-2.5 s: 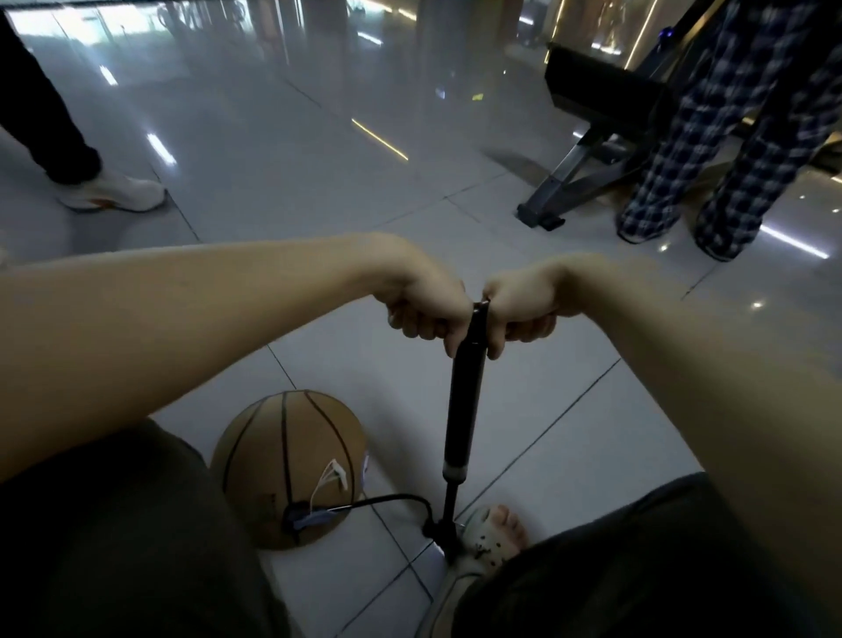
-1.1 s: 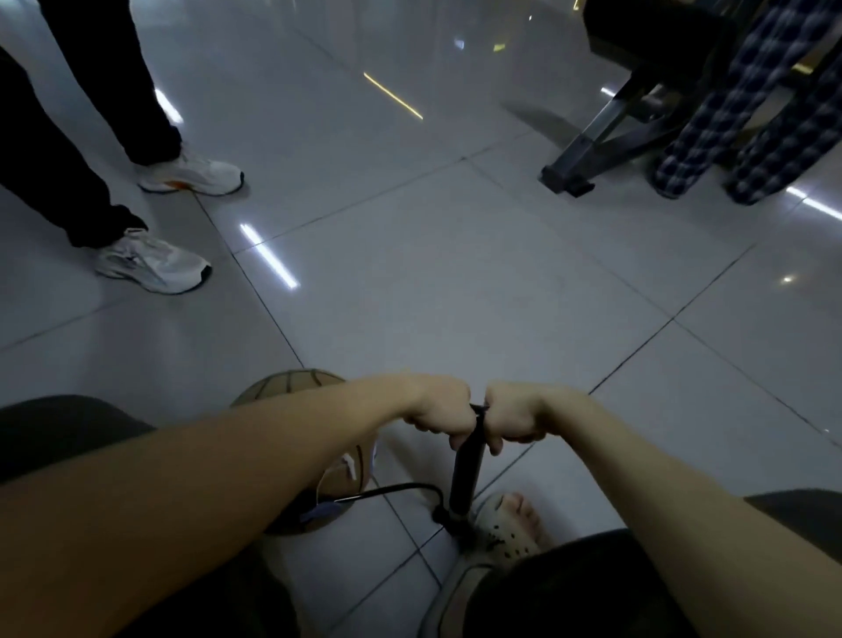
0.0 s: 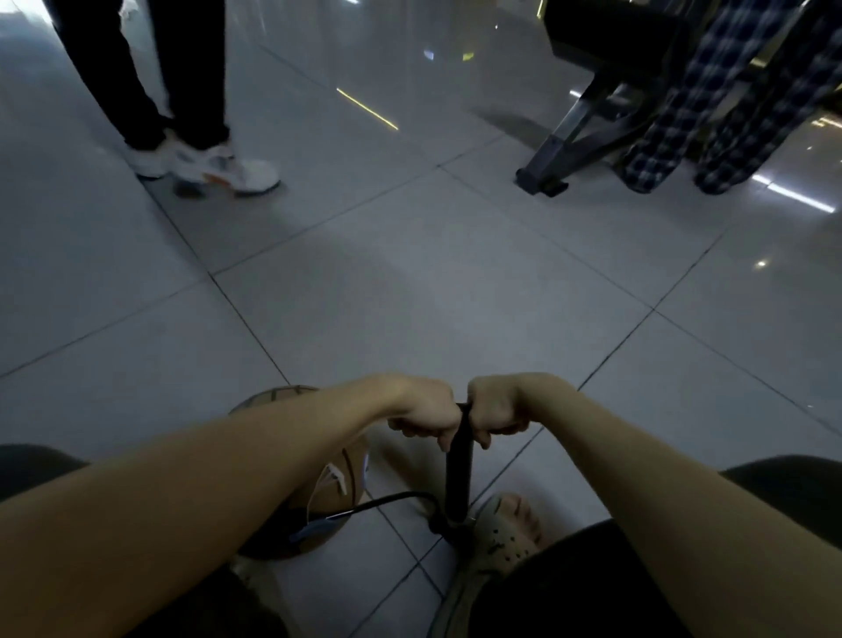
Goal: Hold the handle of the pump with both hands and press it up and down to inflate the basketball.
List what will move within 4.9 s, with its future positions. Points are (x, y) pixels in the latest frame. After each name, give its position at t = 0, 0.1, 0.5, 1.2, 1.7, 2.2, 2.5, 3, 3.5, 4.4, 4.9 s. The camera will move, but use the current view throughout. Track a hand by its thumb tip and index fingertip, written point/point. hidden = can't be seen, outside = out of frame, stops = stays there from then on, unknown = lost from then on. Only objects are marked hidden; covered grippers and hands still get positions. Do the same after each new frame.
black hand air pump: (459, 471) (462, 478) (478, 410) (462, 486) (469, 437) (467, 496) (473, 430) (463, 483) (476, 423) (465, 481) (472, 469)
left hand: (441, 446)/(436, 435) (443, 447)/(437, 437) (454, 332)/(449, 303) (438, 455)/(435, 444) (440, 384)/(440, 364) (446, 465)/(439, 460) (447, 346)/(441, 325) (443, 452)/(439, 453) (454, 340)/(449, 325) (445, 438)/(431, 428) (454, 429)/(444, 423)
right hand: (491, 442)/(495, 437) (494, 446)/(498, 441) (517, 335)/(520, 319) (495, 450)/(497, 443) (507, 384)/(504, 371) (499, 461)/(502, 462) (516, 346)/(520, 329) (493, 457)/(494, 457) (521, 346)/(519, 333) (494, 427)/(499, 425) (506, 431)/(508, 429)

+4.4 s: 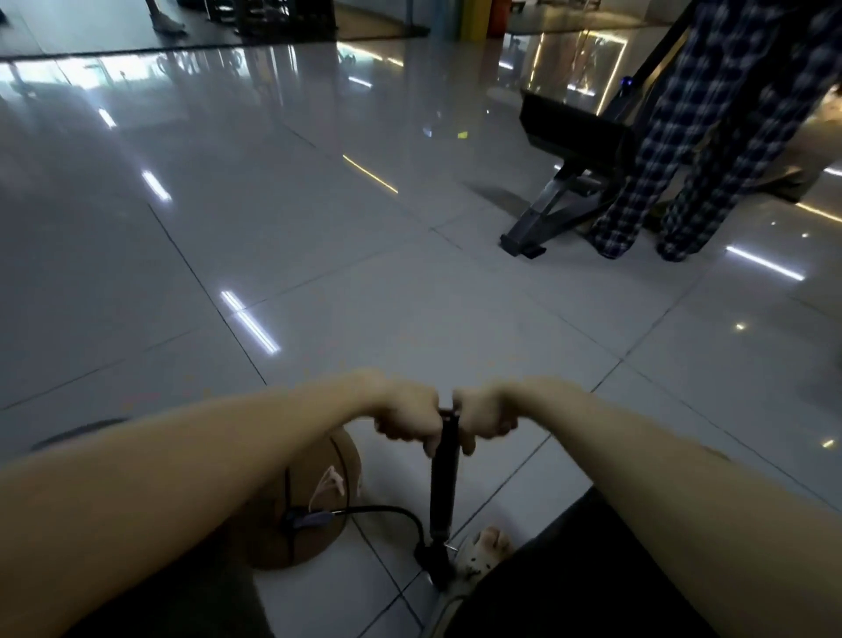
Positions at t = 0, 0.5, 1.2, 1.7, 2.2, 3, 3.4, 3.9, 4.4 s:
black hand air pump: (443, 489) (450, 481) (450, 439) (447, 497) (458, 449) (448, 509) (456, 447) (449, 512) (451, 436)
left hand: (427, 452)/(416, 441) (436, 447)/(428, 441) (435, 376)/(426, 360) (429, 475)/(425, 472) (443, 387)/(436, 371) (433, 481)/(425, 475) (433, 389)/(434, 378) (433, 487)/(428, 485) (426, 374)/(425, 356)
right hand: (469, 444)/(473, 443) (480, 449)/(481, 448) (483, 376)/(484, 365) (475, 478)/(477, 474) (493, 391)/(495, 381) (479, 480)/(483, 480) (496, 392)/(494, 378) (476, 489)/(478, 487) (486, 376)/(483, 359)

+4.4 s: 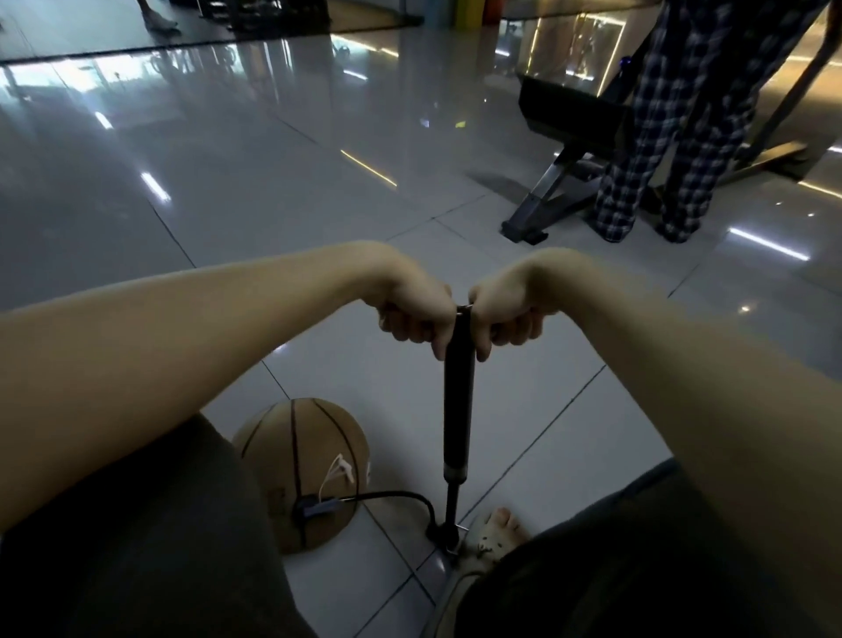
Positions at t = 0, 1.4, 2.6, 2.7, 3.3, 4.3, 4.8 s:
black hand air pump: (458, 414) (454, 463) (455, 481) (457, 489) (460, 443) (458, 426) (457, 471)
left hand: (431, 354)/(429, 335) (436, 437)/(433, 426) (442, 461)/(436, 459) (448, 464)/(442, 466) (436, 402)/(436, 385) (433, 384)/(434, 360) (434, 455)/(435, 431)
right hand: (490, 353)/(487, 337) (485, 433)/(486, 429) (483, 464)/(487, 462) (489, 474)/(495, 474) (493, 402)/(493, 392) (493, 382)/(490, 366) (489, 450)/(488, 442)

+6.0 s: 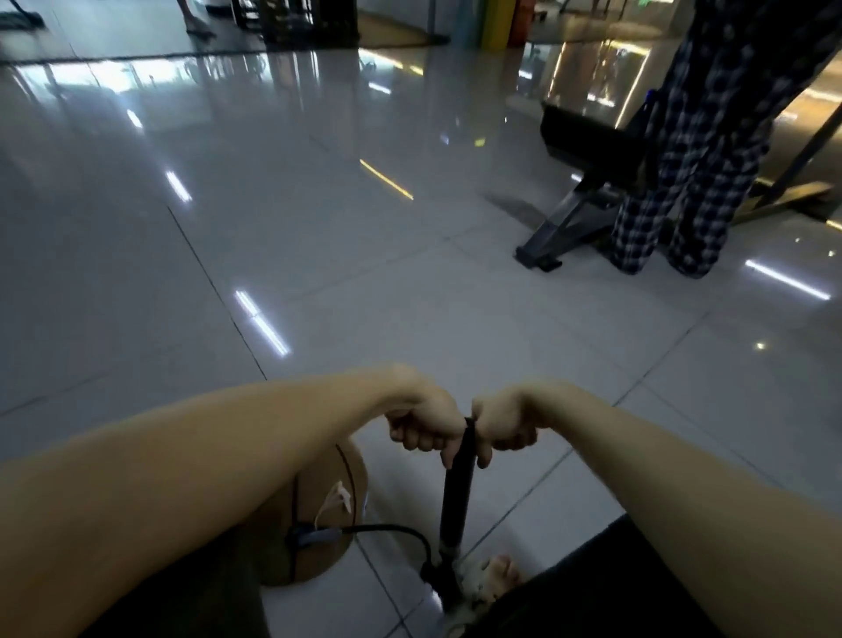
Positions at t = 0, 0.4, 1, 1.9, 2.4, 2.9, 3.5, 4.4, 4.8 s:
black hand air pump: (455, 502) (462, 481) (454, 516) (457, 523) (465, 450) (455, 525) (457, 556) stops
brown basketball: (303, 516) (303, 516) (303, 516) (303, 516) (303, 516) (303, 516) (303, 516) (286, 483) (284, 479)
left hand: (434, 463)/(436, 438) (439, 427)/(445, 400) (432, 481)/(434, 463) (444, 493)/(442, 477) (450, 388)/(450, 359) (443, 494)/(441, 483) (400, 472)/(411, 477) (308, 463)/(288, 436) (286, 450)/(269, 414)
right hand: (486, 458)/(488, 460) (500, 431)/(497, 417) (485, 479)/(489, 479) (488, 495)/(492, 491) (504, 391)/(507, 367) (486, 496)/(489, 494) (413, 481)/(417, 471) (312, 461)/(328, 438) (295, 447)/(322, 419)

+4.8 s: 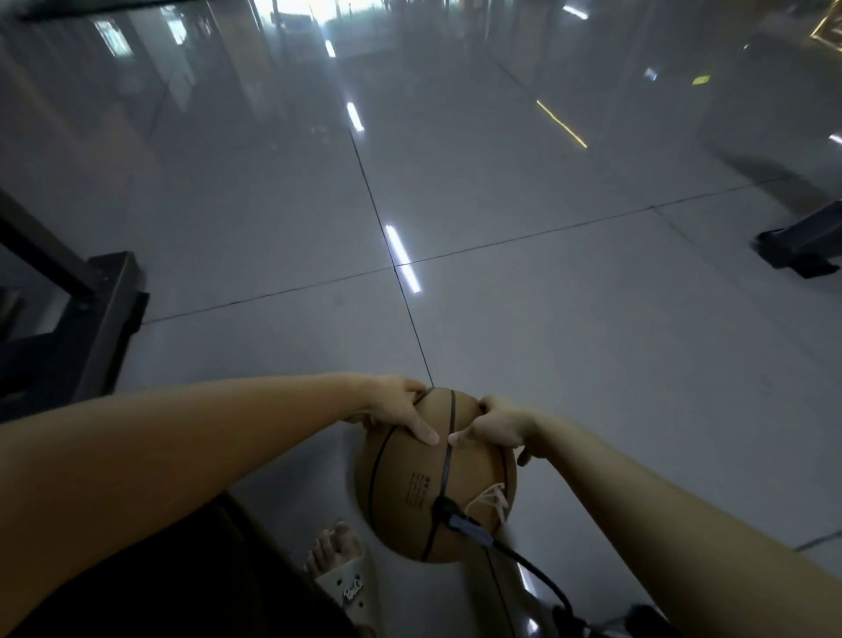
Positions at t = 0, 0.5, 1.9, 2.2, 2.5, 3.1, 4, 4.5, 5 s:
black hand air pump: (612, 629) (612, 629) (703, 603) (630, 588) (613, 606) (641, 571) (644, 565) (625, 599) (642, 566)
brown basketball: (435, 475) (439, 468) (450, 539) stops
left hand: (440, 437)/(423, 381) (447, 427)/(430, 380) outside (681, 608)/(678, 595) (649, 625)/(640, 613) (676, 564)/(686, 557) (697, 561)/(698, 553) (658, 623)/(677, 604) (679, 549)/(707, 524)
right hand: (450, 436)/(478, 404) (457, 428)/(484, 404) outside outside outside (786, 626)/(814, 602) (805, 622)/(832, 607) outside (790, 608)/(804, 589)

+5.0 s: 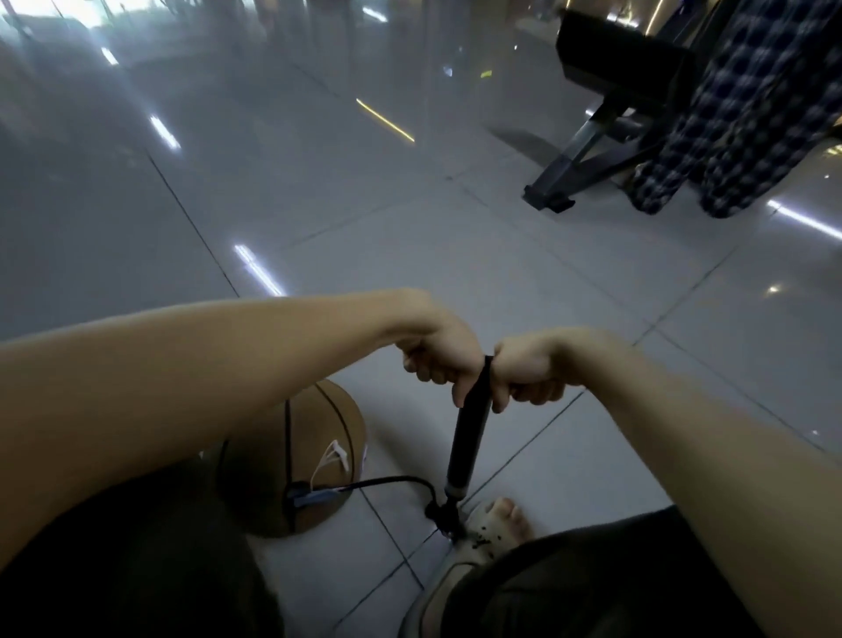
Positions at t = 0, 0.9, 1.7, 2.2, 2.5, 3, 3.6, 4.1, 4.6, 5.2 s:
black hand air pump: (466, 442) (468, 438) (463, 414) (466, 477) (466, 469) (471, 443) (464, 478) (470, 446) (467, 487) (466, 454)
left hand: (445, 401)/(449, 373) (445, 394)/(446, 379) (448, 342)/(443, 321) (449, 459)/(440, 455) (446, 439)/(437, 425) (454, 407)/(450, 398) (447, 441)/(439, 433) (455, 410)/(449, 406) (451, 455)/(439, 445) (451, 420)/(447, 418)
right hand: (509, 408)/(508, 391) (513, 403)/(516, 371) (510, 348)/(516, 323) (497, 468)/(502, 462) (498, 444)/(502, 434) (509, 418)/(512, 400) (500, 449)/(506, 433) (507, 421)/(510, 412) (501, 462)/(511, 454) (501, 425)/(502, 427)

